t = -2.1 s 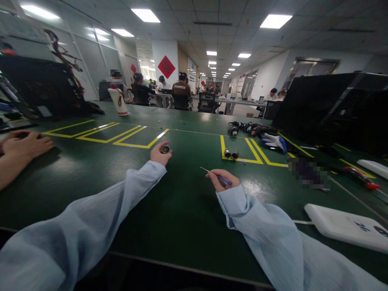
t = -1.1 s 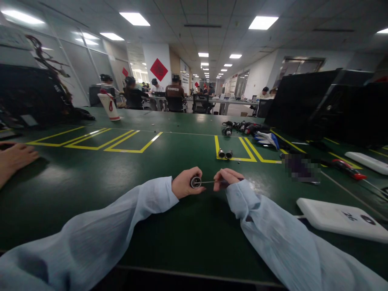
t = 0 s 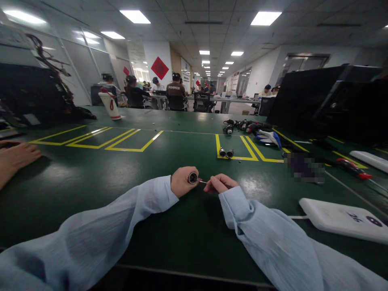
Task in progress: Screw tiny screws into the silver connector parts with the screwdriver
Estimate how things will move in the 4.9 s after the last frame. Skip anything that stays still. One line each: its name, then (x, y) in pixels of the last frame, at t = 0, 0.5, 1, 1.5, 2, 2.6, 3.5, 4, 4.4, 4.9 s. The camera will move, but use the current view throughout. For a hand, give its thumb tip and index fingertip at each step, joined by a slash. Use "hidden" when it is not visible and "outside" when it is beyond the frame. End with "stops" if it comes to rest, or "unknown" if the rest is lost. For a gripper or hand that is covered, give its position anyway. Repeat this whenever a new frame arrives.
silver cylindrical connector: (192, 178) (191, 179) (195, 185) (195, 186) (195, 187) (196, 189) (196, 187) stops
left hand: (201, 181)/(195, 182) (201, 183)/(196, 183) (201, 186)/(197, 188) (202, 189)/(198, 189) (204, 194)/(199, 190) stops
right hand: (210, 176)/(208, 185) (211, 178)/(209, 186) (207, 183)/(206, 194) (211, 178)/(210, 189) (213, 175)/(213, 185) (213, 176)/(213, 185) (213, 175)/(214, 184) (213, 176)/(213, 186) (212, 178)/(211, 188) (214, 175)/(213, 185)

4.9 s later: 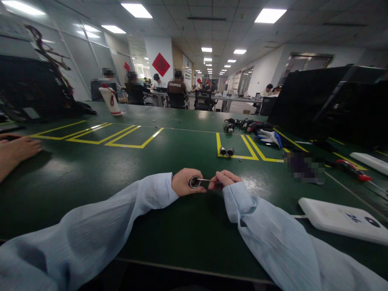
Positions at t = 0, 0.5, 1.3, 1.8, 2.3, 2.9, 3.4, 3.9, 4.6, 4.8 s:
silver cylindrical connector: (195, 182) (195, 185) (195, 185) (195, 186) (194, 184) (193, 179) (190, 173) (192, 179) stops
left hand: (206, 193)/(200, 186) (205, 195)/(199, 189) (205, 196)/(199, 189) (205, 198)/(199, 191) (205, 195)/(199, 188) (205, 187)/(197, 183) (201, 179)/(196, 178) (204, 185)/(196, 183) stops

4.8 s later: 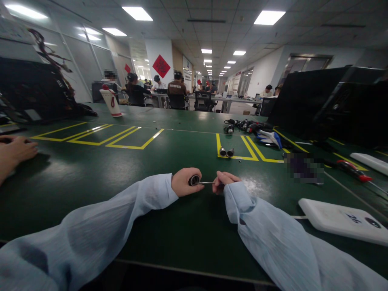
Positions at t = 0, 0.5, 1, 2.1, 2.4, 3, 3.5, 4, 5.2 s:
silver cylindrical connector: (194, 180) hidden hidden hidden hidden (190, 165) (186, 164) (198, 165) (190, 160)
small purple-handled screwdriver: (214, 183) (218, 177) (221, 158) (219, 159) (217, 162) (214, 163) (219, 161) (216, 162) (213, 165)
left hand: (204, 188)/(198, 183) (204, 180)/(196, 177) (207, 171)/(199, 168) (205, 169)/(199, 166) (190, 154)/(187, 160) (194, 169)/(194, 160) (189, 169)/(191, 159) (203, 170)/(202, 160) (192, 164)/(191, 155)
right hand: (216, 171)/(216, 184) (222, 163)/(224, 177) (221, 153)/(219, 157) (217, 154)/(217, 157) (214, 155)/(214, 161) (207, 160)/(209, 165) (213, 157)/(214, 162) (210, 159)/(211, 163) (206, 162)/(206, 165)

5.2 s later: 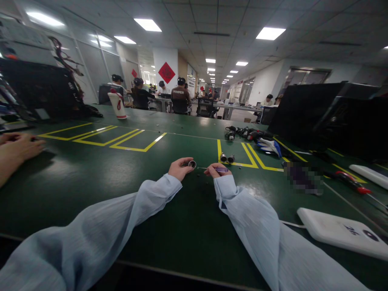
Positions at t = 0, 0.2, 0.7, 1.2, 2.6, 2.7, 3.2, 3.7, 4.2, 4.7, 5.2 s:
silver cylindrical connector: (192, 164) (192, 165) (192, 166) (192, 169) (196, 187) (196, 187) (196, 187) (196, 183) (196, 181) stops
small purple-handled screwdriver: (215, 170) (212, 171) (205, 175) (206, 177) (220, 176) (222, 175) (225, 172) (223, 174) (215, 186) (212, 190) (218, 175)
left hand: (194, 168)/(193, 160) (194, 170)/(194, 161) (195, 168)/(194, 161) (195, 169)/(194, 164) (199, 187)/(200, 179) (198, 187)/(200, 179) (199, 187)/(200, 179) (198, 185)/(199, 176) (200, 184)/(199, 176) (199, 183)/(199, 177) (196, 181)/(196, 175)
right hand: (208, 167)/(208, 170) (207, 168)/(206, 171) (200, 176)/(197, 176) (200, 176)/(197, 178) (215, 170)/(215, 178) (217, 169)/(217, 175) (219, 167)/(219, 175) (220, 166)/(220, 173) (208, 184)/(205, 190) (205, 188)/(203, 193) (214, 172)/(212, 177)

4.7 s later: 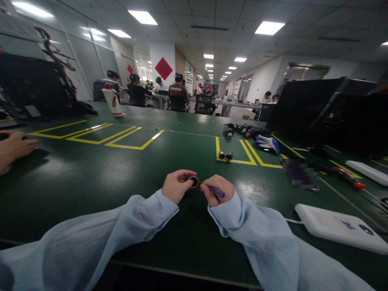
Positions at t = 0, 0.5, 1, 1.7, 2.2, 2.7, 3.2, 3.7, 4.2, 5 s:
silver cylindrical connector: (193, 181) (192, 179) (189, 173) (191, 173) (192, 175) (193, 178) (192, 179) (167, 154) (170, 149) (181, 156)
small purple-handled screwdriver: (210, 188) (216, 173) (212, 171) (221, 171) (210, 182) (210, 186) (208, 191) (218, 172) (214, 170) (198, 157)
left hand: (197, 181)/(197, 175) (194, 179)/(194, 173) (191, 174)/(189, 167) (191, 175)/(190, 168) (193, 176)/(193, 170) (193, 178)/(196, 171) (192, 178)/(196, 171) (173, 156)/(169, 149) (175, 153)/(171, 147) (189, 162)/(183, 160)
right hand: (203, 186)/(201, 191) (213, 169)/(211, 175) (206, 168)/(206, 172) (218, 164)/(216, 171) (202, 180)/(198, 182) (202, 185)/(198, 186) (199, 190)/(197, 190) (212, 168)/(210, 172) (210, 164)/(208, 168) (200, 156)/(197, 157)

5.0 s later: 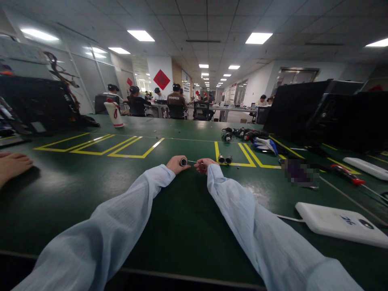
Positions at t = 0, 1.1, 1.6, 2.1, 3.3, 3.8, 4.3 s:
right hand: (201, 161)/(198, 162) (195, 166)/(193, 167) (200, 160)/(197, 165) stops

